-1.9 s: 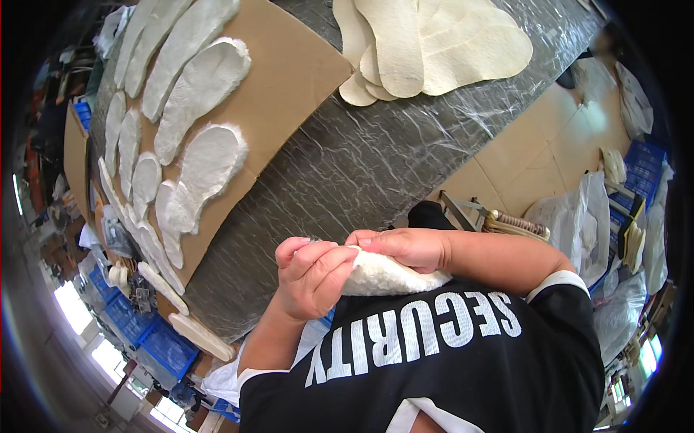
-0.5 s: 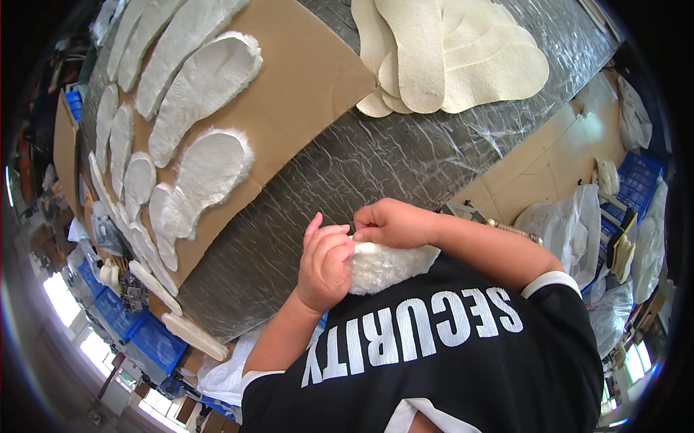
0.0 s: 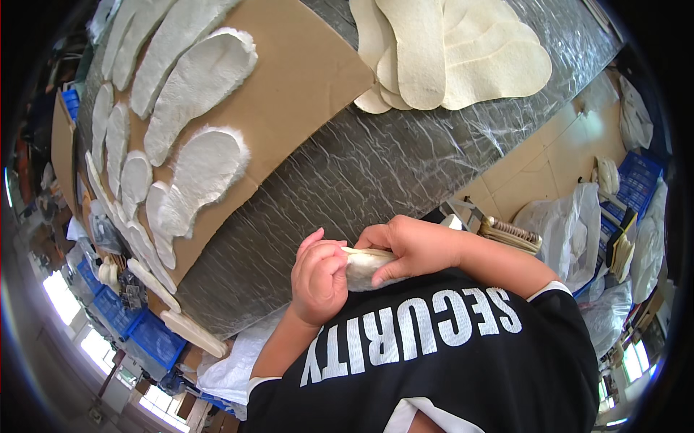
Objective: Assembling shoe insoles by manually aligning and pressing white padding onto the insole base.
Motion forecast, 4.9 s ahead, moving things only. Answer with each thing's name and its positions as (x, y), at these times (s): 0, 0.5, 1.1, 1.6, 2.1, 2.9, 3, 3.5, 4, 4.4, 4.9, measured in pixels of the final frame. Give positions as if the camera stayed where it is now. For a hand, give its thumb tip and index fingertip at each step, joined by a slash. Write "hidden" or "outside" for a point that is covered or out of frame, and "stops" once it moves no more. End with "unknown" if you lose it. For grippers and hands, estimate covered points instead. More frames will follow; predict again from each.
cream insole with white fur padding: (374, 264) (377, 265) (378, 259) (347, 228) (356, 223) (357, 216) (362, 220) (366, 221) (384, 226) (378, 197) (387, 252)
left hand: (347, 258)/(344, 261) (354, 272)/(336, 258) (339, 271)/(335, 267) (318, 262)/(300, 243) (331, 236)/(329, 215) (343, 219)/(348, 205) (348, 221)/(351, 208) (362, 215)/(379, 220) (380, 211)/(381, 206) (362, 179)/(368, 185) (395, 275)/(396, 267)
right hand: (369, 272)/(366, 259) (384, 274)/(373, 258) (400, 275)/(384, 239) (415, 230)/(405, 208) (386, 240)/(382, 209) (381, 214)/(377, 201) (380, 218)/(383, 201) (417, 200)/(396, 130) (428, 171)/(409, 139) (399, 211)/(412, 136) (378, 232)/(343, 218)

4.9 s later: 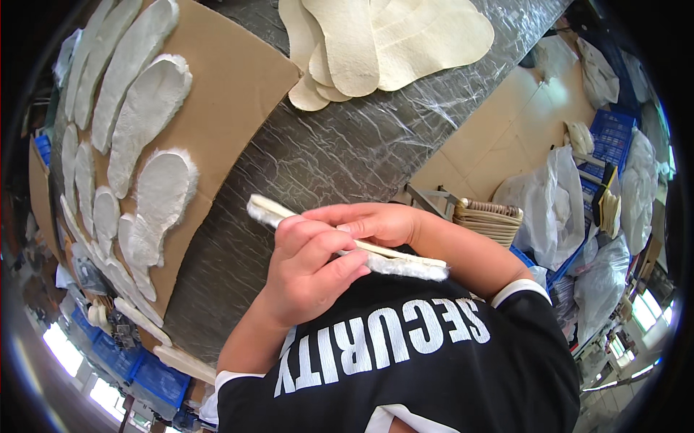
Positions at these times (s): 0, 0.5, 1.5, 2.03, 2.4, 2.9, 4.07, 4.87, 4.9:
cream insole with white fur padding: (349, 248) (353, 258) (329, 228) (323, 224) (324, 224) (326, 224) (337, 230) (347, 228) (347, 228)
left hand: (361, 270)/(357, 260) (364, 262)/(361, 257) (327, 244)/(318, 231) (336, 236)/(328, 229) (335, 236)/(330, 231) (352, 244)/(351, 235) (341, 238)/(338, 234) stops
right hand: (336, 228)/(302, 222) (324, 253)/(302, 251) (393, 230)/(375, 217) (395, 227)/(378, 216) (391, 230)/(377, 217) (386, 236)/(375, 219) (386, 238)/(376, 226) (380, 232)/(378, 224) (381, 232)/(378, 224)

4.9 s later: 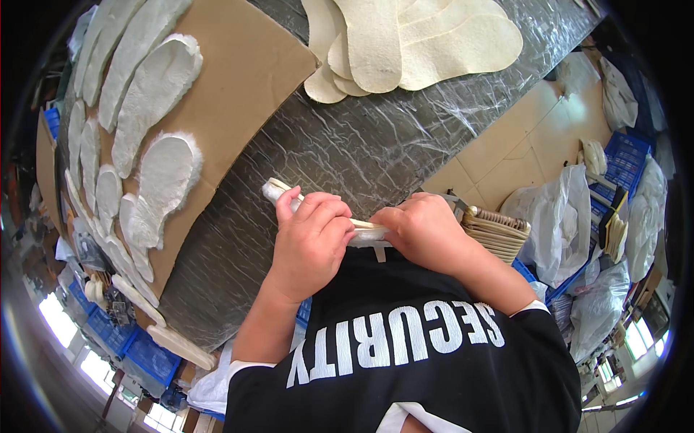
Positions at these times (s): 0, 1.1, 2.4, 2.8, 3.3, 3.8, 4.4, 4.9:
cream insole with white fur padding: (354, 227) (357, 237) (350, 209) (355, 212) (362, 214) (363, 221) (365, 223) (363, 229)
left hand: (349, 235)/(346, 230) (336, 235)/(334, 226) (311, 212)/(305, 205) (317, 251)/(312, 248) (345, 226)/(341, 207) (334, 216)/(334, 214) (341, 224)/(341, 222) (339, 226)/(333, 226)
right hand: (387, 234)/(385, 226) (381, 243)/(378, 233) (389, 211)/(391, 202) (389, 206)/(391, 198) (383, 221)/(384, 209) (387, 224)/(381, 213) (374, 232)/(378, 218) (380, 232)/(387, 227)

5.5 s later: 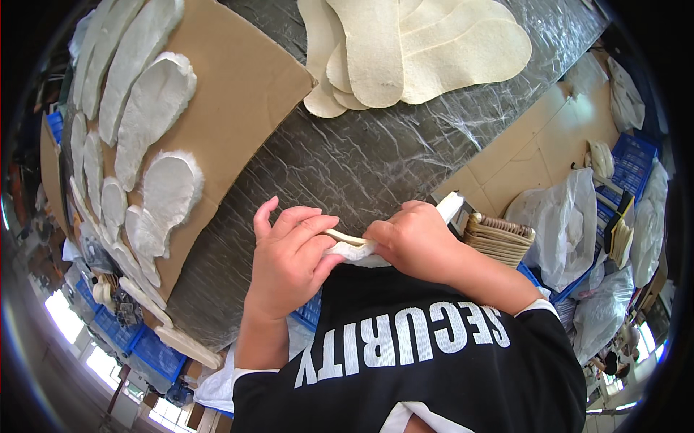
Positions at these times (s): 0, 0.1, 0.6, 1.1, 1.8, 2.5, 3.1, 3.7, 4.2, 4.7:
cream insole with white fur padding: (360, 249) (359, 251) (362, 258) (361, 259) (362, 261) (361, 260) (357, 266) (353, 273) (358, 266) (356, 269)
left hand: (341, 257)/(333, 245) (339, 260)/(330, 247) (337, 250)/(327, 252) (343, 257)/(334, 257) (336, 258)/(322, 255) (339, 269)/(327, 261) (328, 257)/(323, 257) (335, 279)/(325, 276) (332, 266)/(329, 263) (330, 265)/(326, 265)
right hand: (377, 250)/(380, 244) (379, 253)/(376, 244) (381, 256)/(374, 247) (371, 258)/(366, 247) (380, 258)/(376, 252) (368, 263)/(372, 251) (367, 267)/(370, 256) (361, 280)/(360, 265) (360, 265)/(362, 250) (360, 274)/(361, 257)

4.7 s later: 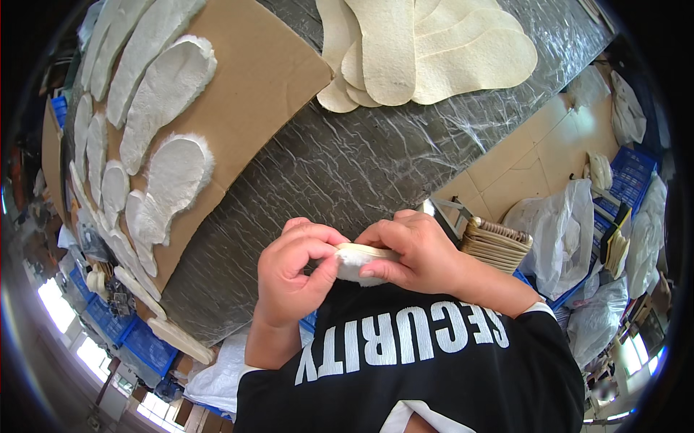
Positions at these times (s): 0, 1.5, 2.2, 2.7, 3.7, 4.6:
cream insole with white fur padding: (363, 262) (385, 171) (400, 178) (389, 173) (336, 250) (358, 266)
left hand: (337, 257)/(333, 257) (319, 249)/(319, 241) (320, 237)/(301, 222) (307, 253)/(287, 236) (341, 328)/(302, 314) (330, 320)/(321, 324)
right hand: (366, 268)/(368, 251) (349, 260)/(343, 253) (337, 219)/(324, 171) (339, 229)/(320, 180) (355, 313)/(304, 303) (376, 337)/(348, 314)

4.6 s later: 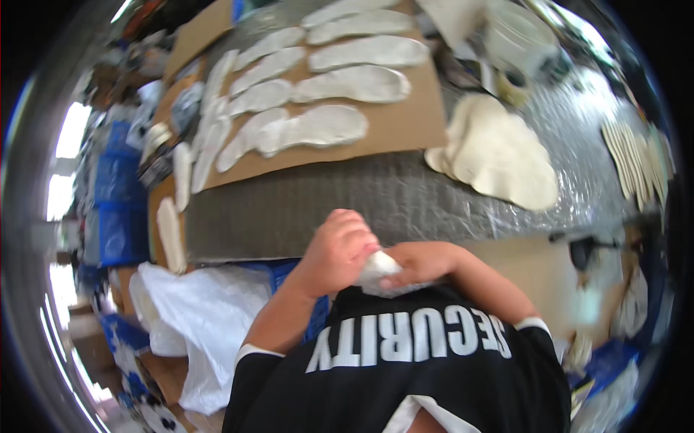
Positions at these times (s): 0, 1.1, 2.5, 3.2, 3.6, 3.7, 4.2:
cream insole with white fur padding: (380, 271) (161, 219) (207, 235) (210, 228) (210, 228) (210, 228) hidden
cream insole with white fur padding: (182, 175) (182, 175) (182, 175) (199, 166) (169, 172) (171, 209) (187, 225)
left hand: (376, 250)/(372, 245) (153, 251)/(149, 247) (191, 243)/(170, 243) (206, 176)/(201, 176) (173, 203)/(165, 193) (183, 228)/(172, 215) (267, 153)/(266, 148)
right hand: (385, 292)/(369, 276) (344, 223)/(351, 229) (349, 217)/(354, 230) (349, 222)/(352, 235) (349, 227)/(353, 240) (344, 227)/(349, 241) (384, 139)/(399, 140)

